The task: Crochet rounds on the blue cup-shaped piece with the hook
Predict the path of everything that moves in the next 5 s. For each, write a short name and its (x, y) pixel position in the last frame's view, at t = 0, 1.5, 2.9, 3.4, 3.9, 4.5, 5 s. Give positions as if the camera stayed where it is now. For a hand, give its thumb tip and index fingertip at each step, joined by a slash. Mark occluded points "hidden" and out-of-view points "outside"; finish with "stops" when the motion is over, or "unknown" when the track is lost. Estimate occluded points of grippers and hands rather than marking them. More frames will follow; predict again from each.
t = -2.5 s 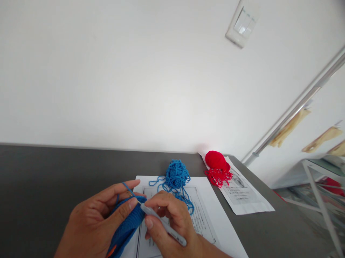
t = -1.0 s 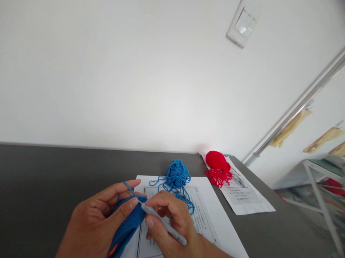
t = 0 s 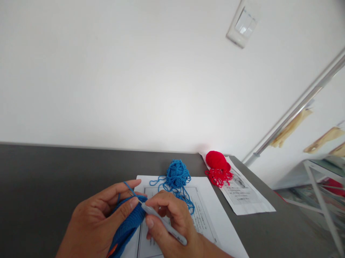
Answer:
blue crocheted cup-shaped piece: (127, 229) (129, 228) (117, 233) (126, 225) (128, 214) (127, 221) (131, 225)
grey-handled crochet hook: (161, 221) (168, 214) (150, 225) (149, 214) (147, 212) (155, 219) (167, 198)
left hand: (140, 196)/(139, 184) (142, 197)/(143, 179) (138, 199)/(144, 177) (140, 193)/(140, 173) (137, 189)/(139, 171) (140, 202)/(148, 180) (142, 203)/(149, 185)
right hand: (147, 222)/(146, 209) (160, 209)/(154, 200) (144, 241)/(136, 236) (144, 247)/(138, 229) (152, 228)/(142, 227) (162, 223)/(152, 217) (167, 190)/(160, 195)

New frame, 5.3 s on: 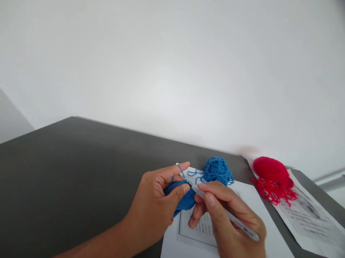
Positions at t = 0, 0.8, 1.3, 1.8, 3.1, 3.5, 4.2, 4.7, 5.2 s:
blue crocheted cup-shaped piece: (182, 201) (179, 206) (173, 206) (170, 205) (166, 206) (166, 205) (163, 208) (162, 210) (164, 215)
grey-handled crochet hook: (222, 209) (200, 205) (215, 216) (221, 215) (236, 216) (224, 220) (213, 212) (207, 207) (237, 210)
left hand: (191, 183)/(190, 166) (199, 181)/(193, 161) (199, 185)/(194, 163) (192, 184)/(189, 164) (189, 191)/(191, 177) (192, 187)/(188, 172) (185, 197)/(187, 186) (185, 201)/(187, 192) (187, 208)/(189, 200)
right hand: (206, 195)/(200, 186) (198, 215)/(194, 205) (206, 215)/(198, 201) (212, 216)/(206, 201) (219, 216)/(213, 204) (211, 214)/(203, 203) unknown

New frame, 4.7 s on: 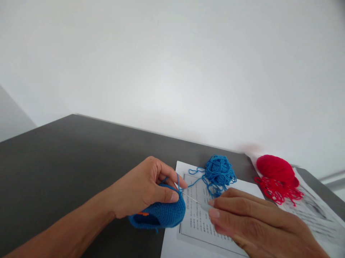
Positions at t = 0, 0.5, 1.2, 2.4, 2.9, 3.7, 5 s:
blue crocheted cup-shaped piece: (162, 209) (163, 215) (179, 214) (179, 215) (179, 214) (184, 201) (178, 211)
grey-handled crochet hook: (208, 208) (240, 211) (219, 194) (234, 203) (239, 206) (230, 220) (200, 206)
left hand: (185, 200)/(187, 191) (187, 208)/(189, 200) (208, 199)/(203, 202) (202, 198)/(195, 169) (200, 198)/(194, 170) (191, 185)/(191, 162) (203, 187)/(197, 162)
right hand: (225, 230)/(205, 219) (227, 218)/(221, 204) (215, 192)/(211, 184) (224, 203)/(217, 191) (228, 210)/(223, 201) (209, 208)/(201, 200) (205, 225)/(200, 212)

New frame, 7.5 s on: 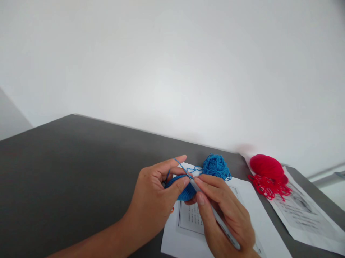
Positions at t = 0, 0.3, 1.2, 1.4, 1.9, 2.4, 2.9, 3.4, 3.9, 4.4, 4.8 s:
blue crocheted cup-shaped piece: (183, 192) (181, 196) (174, 196) (175, 198) (171, 198) (169, 199) (168, 202) (165, 205) (164, 205) (165, 211) (172, 203)
grey-handled crochet hook: (213, 212) (209, 219) (216, 210) (220, 210) (226, 210) (229, 213) (236, 207) (235, 219) (233, 219) (240, 206) (214, 185)
left hand: (191, 176)/(187, 160) (196, 178)/(188, 156) (196, 177)/(190, 156) (197, 177)/(190, 157) (193, 182)/(189, 163) (192, 186)/(189, 171) (191, 188)/(190, 174) (187, 193)/(188, 183) (186, 193)/(186, 185) (188, 202)/(186, 195) (193, 188)/(187, 185)
right hand: (201, 195)/(193, 183) (197, 202)/(192, 187) (207, 205)/(198, 188) (210, 203)/(200, 188) (216, 204)/(206, 195) (219, 212)/(208, 200) (220, 205)/(209, 194) (223, 217)/(211, 205) (222, 214)/(211, 204) (227, 212)/(217, 199) (214, 181)/(205, 179)

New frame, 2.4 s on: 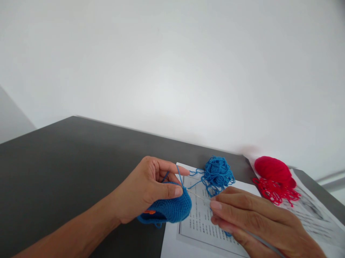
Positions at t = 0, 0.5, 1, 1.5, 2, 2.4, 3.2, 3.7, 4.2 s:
blue crocheted cup-shaped piece: (169, 206) (168, 210) (165, 213) (163, 213) (165, 220) (172, 211) (180, 216) stops
grey-handled crochet hook: (234, 224) (242, 219) (241, 232) (239, 231) (247, 218) (217, 192) (220, 196) (233, 204) (237, 209)
left hand: (193, 192)/(191, 175) (192, 195)/(191, 178) (188, 200)/(189, 188) (187, 200)/(187, 191) (190, 210)/(187, 202) (194, 195)/(189, 190) (208, 199)/(200, 181) (205, 202)/(194, 174) (203, 201)/(196, 176)
right hand: (223, 223)/(211, 208) (224, 215)/(212, 203) (227, 229)/(215, 215) (226, 225)/(214, 214) (233, 223)/(221, 209) (217, 187)/(207, 185) (219, 198)/(212, 185) (223, 206)/(216, 194) (223, 210)/(216, 199)

